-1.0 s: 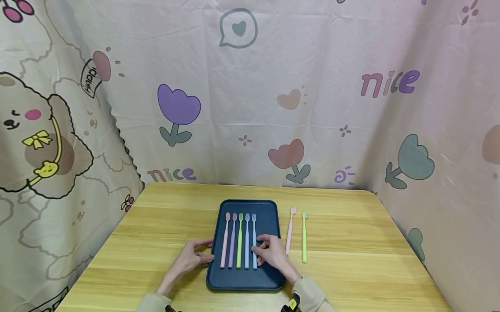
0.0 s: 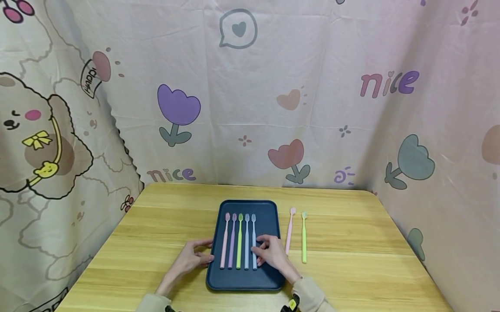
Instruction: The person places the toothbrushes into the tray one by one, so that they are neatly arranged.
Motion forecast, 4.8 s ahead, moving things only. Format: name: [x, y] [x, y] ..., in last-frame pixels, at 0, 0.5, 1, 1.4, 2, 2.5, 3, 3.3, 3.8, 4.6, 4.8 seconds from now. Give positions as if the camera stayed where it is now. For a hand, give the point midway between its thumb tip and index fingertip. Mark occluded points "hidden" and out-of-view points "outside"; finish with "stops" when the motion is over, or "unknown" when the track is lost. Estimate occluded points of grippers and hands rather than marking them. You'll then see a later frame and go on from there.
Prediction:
right hand: [248, 246] [248, 247] [248, 248] [248, 247] [262, 239] [298, 234] [300, 238] stops

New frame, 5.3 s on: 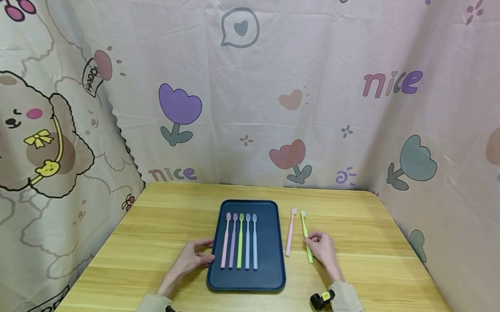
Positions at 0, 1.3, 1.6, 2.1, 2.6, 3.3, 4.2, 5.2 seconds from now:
lime green toothbrush: [306, 237] [304, 236] [299, 236] [284, 239] [274, 240] [266, 240] [264, 242] [262, 243]
right hand: [303, 241] [301, 241] [293, 243] [278, 248] [267, 248] [259, 248] stops

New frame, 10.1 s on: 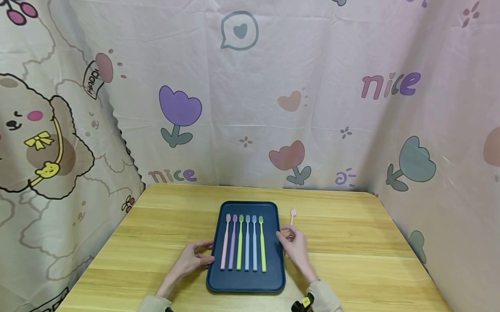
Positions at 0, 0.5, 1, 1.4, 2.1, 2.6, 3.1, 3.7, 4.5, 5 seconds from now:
light pink toothbrush: [291, 232] [290, 233] [290, 233] [291, 234] [294, 239] [294, 239] [294, 240] [294, 237] [282, 240] [275, 241]
right hand: [274, 234] [284, 233] [284, 234] [285, 236] [289, 242] [289, 241] [290, 243] [288, 241] [276, 245] [269, 248]

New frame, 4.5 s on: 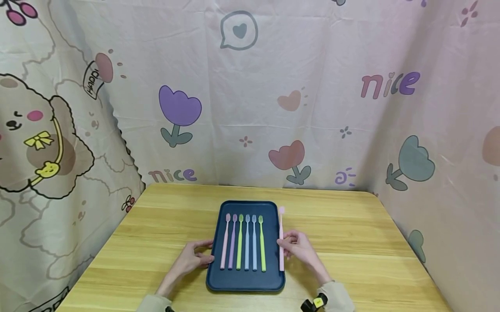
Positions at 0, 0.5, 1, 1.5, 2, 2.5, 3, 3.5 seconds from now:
light pink toothbrush: [281, 239] [275, 241] [271, 241] stops
right hand: [275, 244] [269, 247] [266, 247] [264, 248] stops

